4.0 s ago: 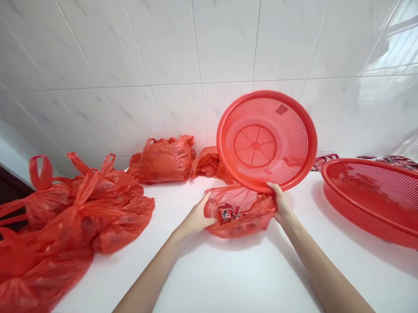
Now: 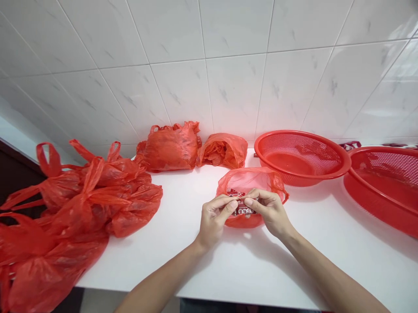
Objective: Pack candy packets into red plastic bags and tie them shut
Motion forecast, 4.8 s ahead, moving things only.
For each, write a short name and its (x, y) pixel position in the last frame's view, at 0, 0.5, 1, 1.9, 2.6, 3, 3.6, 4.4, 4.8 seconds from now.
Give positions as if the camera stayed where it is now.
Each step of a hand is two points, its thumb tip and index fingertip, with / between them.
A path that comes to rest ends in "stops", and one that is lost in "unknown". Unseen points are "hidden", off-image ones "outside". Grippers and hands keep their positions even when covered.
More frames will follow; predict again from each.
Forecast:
red plastic bag with candy: (250, 193) (250, 193) (244, 197) (244, 197) (244, 197) (243, 199) (246, 203) stops
dark red candy packet: (242, 200) (253, 186) (239, 188) hidden hidden hidden hidden hidden hidden
red candy packet with black-and-white label: (234, 202) (234, 202) (234, 202) (241, 203) (243, 203) (249, 193) (249, 193) hidden hidden
red and gold candy packet: hidden hidden hidden hidden hidden hidden hidden (242, 209) (247, 198)
left hand: (238, 201)/(243, 200) (236, 202)/(236, 188) (228, 205)/(229, 191) (234, 208)/(241, 190) (246, 205)/(242, 202) (237, 212)/(240, 206) (248, 223)/(247, 234) (237, 195)/(236, 207) (231, 197)/(231, 191)
right hand: (245, 200)/(245, 206) (255, 184)/(251, 183) (253, 201)/(247, 201) (240, 200)/(236, 196) (245, 196)/(244, 198) (257, 195)/(252, 184) (257, 209)/(258, 213) (244, 203)/(247, 214) (251, 193)/(250, 191)

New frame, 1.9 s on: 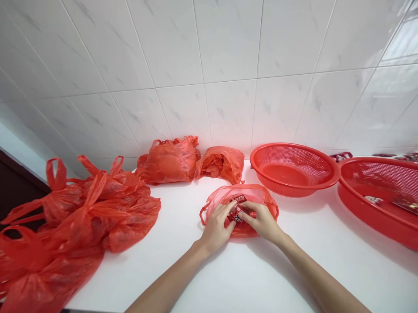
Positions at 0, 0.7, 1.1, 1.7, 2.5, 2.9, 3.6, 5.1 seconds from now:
red plastic bag with candy: (240, 207) (240, 207) (241, 211) (244, 216) (244, 216) (244, 216) (246, 219) (243, 217)
red candy packet with black-and-white label: (238, 215) (239, 214) (246, 205) (246, 205) hidden hidden hidden hidden
red and gold candy packet: hidden hidden hidden hidden (238, 220) (244, 209) (248, 216) (244, 205)
left hand: (232, 221)/(238, 201) (242, 217)/(239, 214) (235, 225)/(238, 218) (246, 236)/(245, 248) (233, 207)/(232, 219) (228, 209)/(228, 203) (238, 238)/(242, 210) (231, 213)/(229, 200)
right hand: (237, 212)/(234, 208) (240, 207)/(240, 210) (254, 207)/(249, 196) (255, 222)/(255, 226) (239, 214)/(243, 226) (247, 205)/(247, 203) (261, 234)/(266, 230) (249, 200)/(248, 198)

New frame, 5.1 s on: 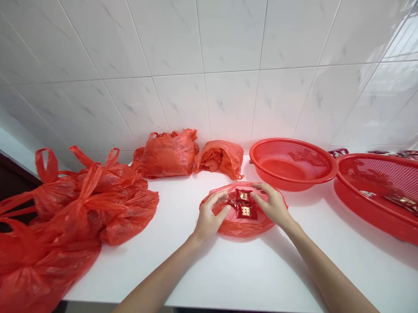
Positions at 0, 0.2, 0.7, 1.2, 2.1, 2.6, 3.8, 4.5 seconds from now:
red plastic bag with candy: (243, 210) (243, 210) (243, 210) (244, 212) (256, 192) (256, 200) (248, 202) (243, 194)
left hand: (231, 205)/(229, 193) (228, 208)/(233, 198) (211, 190)/(212, 184) (219, 212)/(214, 215) (201, 138)/(200, 126) (228, 130)/(226, 119) (244, 144)/(239, 132) (212, 182)/(214, 157)
right hand: (249, 192)/(247, 190) (260, 185)/(258, 183) (269, 188)/(270, 185) (272, 215)/(279, 215) (318, 144)/(319, 146) (299, 131)/(299, 136) (261, 170)/(254, 177) (262, 175)/(275, 158)

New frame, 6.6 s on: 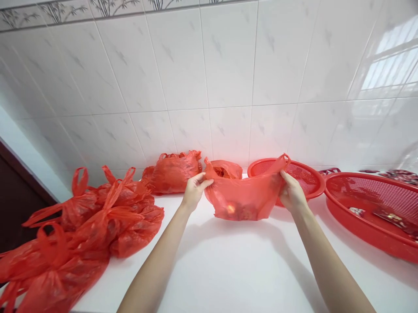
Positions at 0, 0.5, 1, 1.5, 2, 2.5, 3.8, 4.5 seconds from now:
red plastic bag with candy: (244, 197) (243, 202) (239, 208) (246, 206) (246, 208) (238, 209) stops
left hand: (216, 180)/(214, 179) (216, 167)/(213, 169) (228, 170)/(226, 173) (233, 177)/(235, 179) (231, 185)/(233, 191) (233, 178)/(236, 182) (220, 187)/(221, 185) (216, 204)/(216, 192)
right hand: (280, 170)/(277, 175) (274, 163)/(265, 175) (246, 164)/(248, 176) (236, 183)/(246, 187) (246, 190)/(241, 192) (240, 190)/(240, 180) (265, 211)/(273, 214) (264, 208)/(272, 212)

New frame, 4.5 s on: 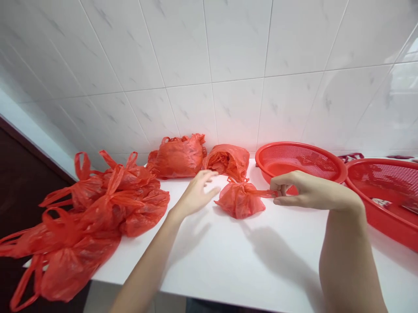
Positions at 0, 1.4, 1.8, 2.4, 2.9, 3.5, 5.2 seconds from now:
red plastic bag with candy: (240, 199) (238, 201) (238, 200) (239, 201) (242, 201) (235, 190) (257, 219)
right hand: (274, 200)/(282, 203) (268, 199)/(277, 201) (270, 199)/(278, 200) (269, 204)/(277, 204) (271, 202)/(275, 207) (280, 194)/(284, 199) (266, 162)/(258, 165)

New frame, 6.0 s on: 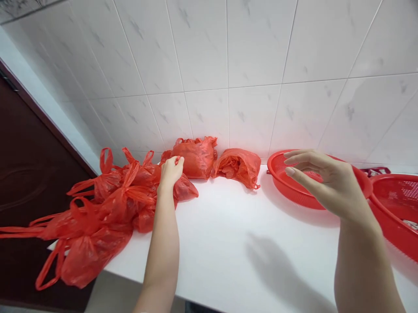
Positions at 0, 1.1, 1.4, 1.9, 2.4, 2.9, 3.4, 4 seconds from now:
crumpled empty red plastic bag: hidden hidden hidden (239, 167) (212, 168) (231, 190) (253, 216) (243, 207)
left hand: (182, 159)/(184, 165) (243, 173)/(238, 167) (250, 171)/(245, 168) (235, 168)/(233, 173) (206, 176)/(204, 183) unknown
right hand: (287, 170)/(285, 167) (251, 239)/(245, 240) (251, 238)/(246, 239) (256, 221)/(249, 206) (255, 216)/(252, 199) (268, 206)/(266, 205) (256, 222)/(247, 207) (276, 207)/(271, 202)

